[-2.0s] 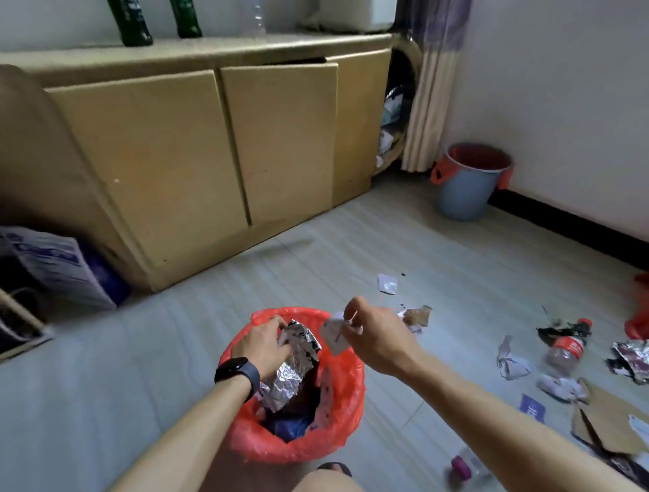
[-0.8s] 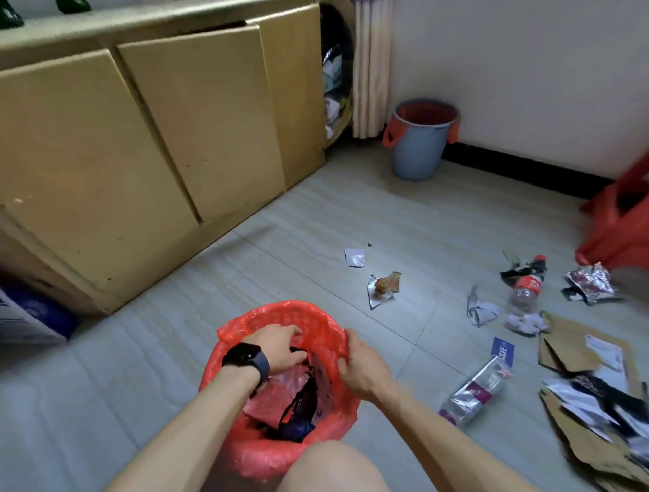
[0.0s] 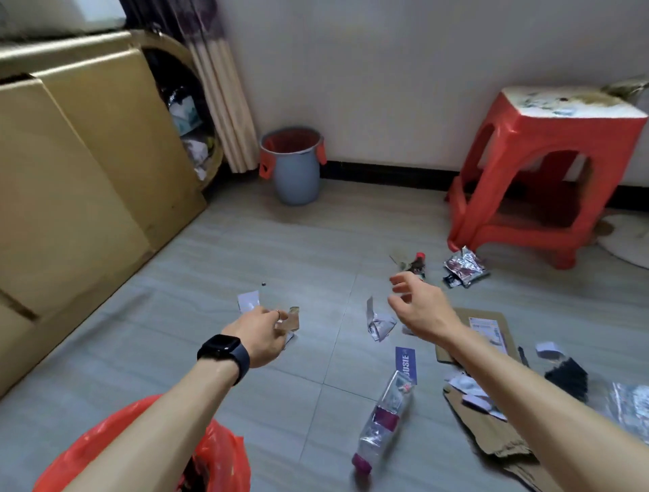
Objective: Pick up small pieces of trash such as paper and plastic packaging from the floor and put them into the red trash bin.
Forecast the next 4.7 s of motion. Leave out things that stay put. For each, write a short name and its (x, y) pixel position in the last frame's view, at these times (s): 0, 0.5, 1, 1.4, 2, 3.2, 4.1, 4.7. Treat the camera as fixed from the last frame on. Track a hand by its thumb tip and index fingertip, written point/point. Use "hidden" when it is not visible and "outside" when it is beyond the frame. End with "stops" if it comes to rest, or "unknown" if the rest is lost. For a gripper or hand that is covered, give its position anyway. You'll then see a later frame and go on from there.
brown tape scrap: (289, 320) (289, 320) (308, 343) (288, 319) (112, 442) hidden hidden hidden
folded white wrapper: (378, 323) (375, 317) (353, 341) (337, 315) (168, 397) outside stops
white paper square: (248, 301) (248, 301) (248, 301) (248, 301) (248, 301) (248, 301) (251, 302) (251, 318)
small silvery white sachet: (289, 338) (289, 338) (289, 338) (289, 338) (289, 338) (289, 338) (306, 364) (264, 297)
left hand: (287, 332)/(286, 316) (293, 329)/(291, 312) (297, 346)/(299, 346) (277, 327)/(281, 323) (109, 462)/(111, 451) (235, 341)/(237, 325) (261, 307)/(255, 296) (255, 328)/(255, 308)
right hand: (389, 296)/(389, 282) (371, 330)/(372, 303) (364, 355)/(351, 352) (339, 317)/(333, 313) (160, 419)/(143, 427) (318, 324)/(320, 311) (319, 364)/(314, 352) (266, 286)/(265, 287)

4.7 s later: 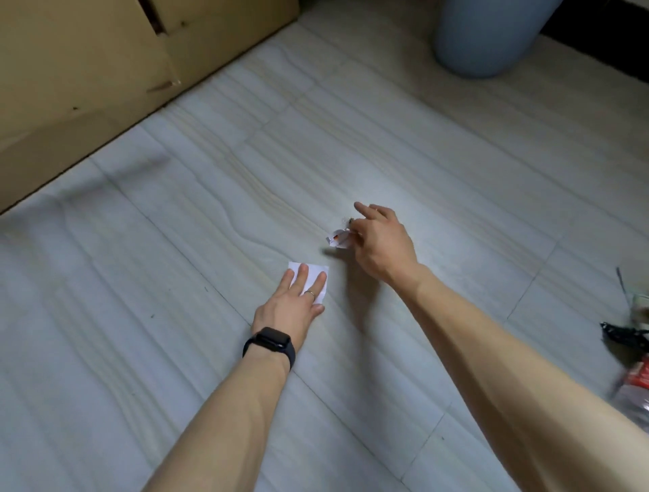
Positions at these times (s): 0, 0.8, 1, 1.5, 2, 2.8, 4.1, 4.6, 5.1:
red-lined trash bin: outside outside outside outside outside (246, 424) stops
white paper square: (308, 281) (345, 375) (373, 465) outside hidden hidden hidden hidden hidden
small silvery white sachet: (340, 239) (395, 455) outside hidden hidden hidden hidden hidden hidden
crumpled white printed wrapper: (639, 471) (639, 471) (639, 471) (639, 471) (639, 471) (639, 471) (643, 473) (620, 482) outside
left hand: (309, 299)/(320, 264) (340, 368)/(336, 360) (374, 459)/(365, 447) outside outside unknown
right hand: (353, 234)/(349, 232) (397, 447)/(410, 456) outside unknown

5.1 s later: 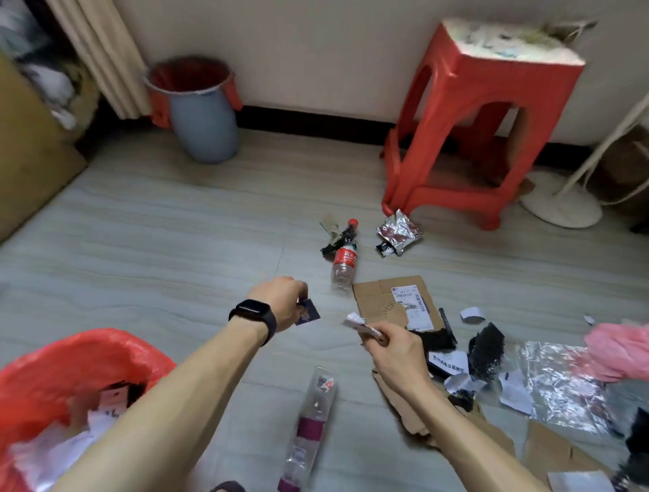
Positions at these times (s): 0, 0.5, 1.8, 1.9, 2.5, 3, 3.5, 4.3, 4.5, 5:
blue BOSIE tag: (306, 310) (85, 373) hidden hidden hidden (64, 432) stops
crumpled white printed wrapper: (362, 326) (93, 435) hidden hidden hidden hidden outside hidden hidden hidden
folded white paper scrap: (396, 356) (396, 356) (396, 356) (396, 356) (403, 366) (387, 330) (146, 322) hidden hidden hidden
black plastic scrap with white label: (462, 392) (462, 392) (462, 392) (462, 392) (455, 392) (469, 350) (242, 325) hidden hidden hidden
left hand: (300, 304)/(301, 297) (17, 396)/(30, 375) (407, 378)/(411, 370) (403, 379)/(405, 364) (392, 366)/(400, 361) (374, 327)/(364, 325) (118, 332)/(84, 332) (20, 402)/(50, 378) (190, 346)/(208, 334) (361, 390)/(369, 383)
right hand: (365, 335)/(362, 337) (123, 417)/(155, 394) (501, 421)/(497, 404) (489, 417)/(490, 399) (461, 396)/(462, 389) (480, 352)/(482, 349) (261, 314)/(264, 307) (185, 365)/(187, 326) (333, 318)/(330, 293) (474, 393)/(476, 373)

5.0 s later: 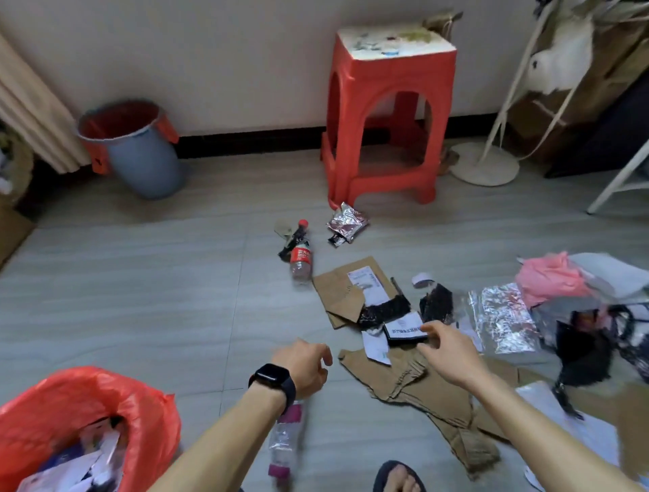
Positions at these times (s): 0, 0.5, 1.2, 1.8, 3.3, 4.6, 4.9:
torn white paper strip: (376, 346) (380, 344) (373, 332) (200, 299) hidden hidden hidden
black and white printed card: (406, 328) (405, 332) (406, 332) (303, 276) (91, 463) stops
clear tape strip with white paper: hidden hidden hidden (356, 362) (356, 362) (336, 327) (271, 310)
black bubble wrap strip: (383, 311) (383, 311) (383, 311) (383, 311) (383, 311) (393, 317) (342, 291)
left hand: (325, 365)/(332, 359) (366, 363)/(377, 338) (355, 345)/(357, 344) (175, 304)/(189, 300) (296, 335)/(305, 328) (321, 313)/(325, 308) (253, 293)/(261, 286)
right hand: (418, 345)/(420, 330) (412, 346)/(416, 319) (422, 326)/(417, 329) (313, 273)/(323, 287) (386, 306)/(378, 293) (395, 317)/(395, 314) (345, 291)/(342, 285)

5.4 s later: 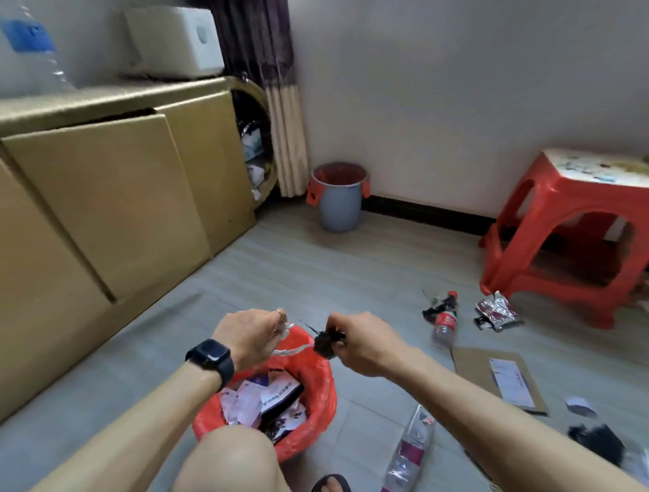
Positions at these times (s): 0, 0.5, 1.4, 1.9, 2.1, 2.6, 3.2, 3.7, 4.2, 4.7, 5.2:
clear tape strip with white paper: (291, 343) (284, 373) hidden hidden hidden hidden hidden hidden hidden hidden hidden
black bubble wrap strip: (328, 342) (280, 411) hidden hidden hidden hidden hidden hidden hidden hidden hidden
tiny white paper scrap: (574, 487) (574, 487) (574, 487) (574, 487) (574, 487) (576, 487) (526, 398) (380, 313) hidden hidden hidden
white label piece: outside outside outside outside outside (621, 489) (623, 469) (474, 348) (300, 360) hidden hidden
left hand: (287, 326)/(282, 323) (271, 356)/(277, 334) (607, 406)/(619, 388) (565, 458)/(572, 447) (575, 471)/(575, 460) (574, 483)/(570, 482) (533, 398)/(528, 398) (386, 311)/(382, 311) (273, 354)/(272, 343) (372, 325)/(376, 318) (437, 322)/(441, 315)
right hand: (334, 343)/(332, 334) (317, 363)/(314, 342) outside outside outside outside/(618, 481) (625, 466)/(624, 469) (468, 334)/(474, 343) (312, 363)/(313, 347) (454, 341)/(449, 324) (518, 375)/(515, 357)

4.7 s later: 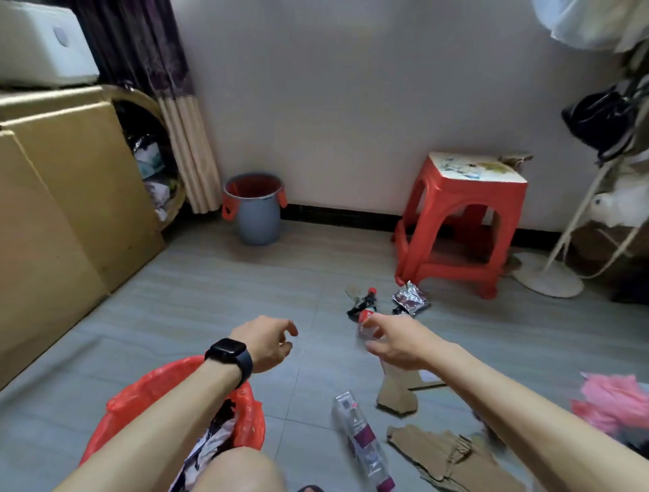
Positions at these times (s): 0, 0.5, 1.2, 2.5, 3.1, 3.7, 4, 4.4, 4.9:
black and green wrapper: (360, 305) (360, 305) (366, 302) (356, 294) (187, 395) hidden hidden hidden hidden
silver foil pouch: (410, 298) (410, 298) (413, 294) (417, 315) (231, 367) hidden hidden hidden hidden
left hand: (292, 341)/(297, 331) (359, 323)/(363, 315) (353, 315)/(360, 290) (350, 303)/(340, 302) (171, 404)/(165, 393) (265, 342)/(287, 327) (460, 332)/(472, 324) (577, 456)/(586, 464) (499, 433)/(507, 422)
right hand: (368, 342)/(364, 325) (430, 358)/(427, 342) (399, 317)/(409, 298) (422, 310)/(418, 308) (232, 361)/(236, 356) (361, 344)/(360, 331) (579, 399)/(574, 380) outside outside

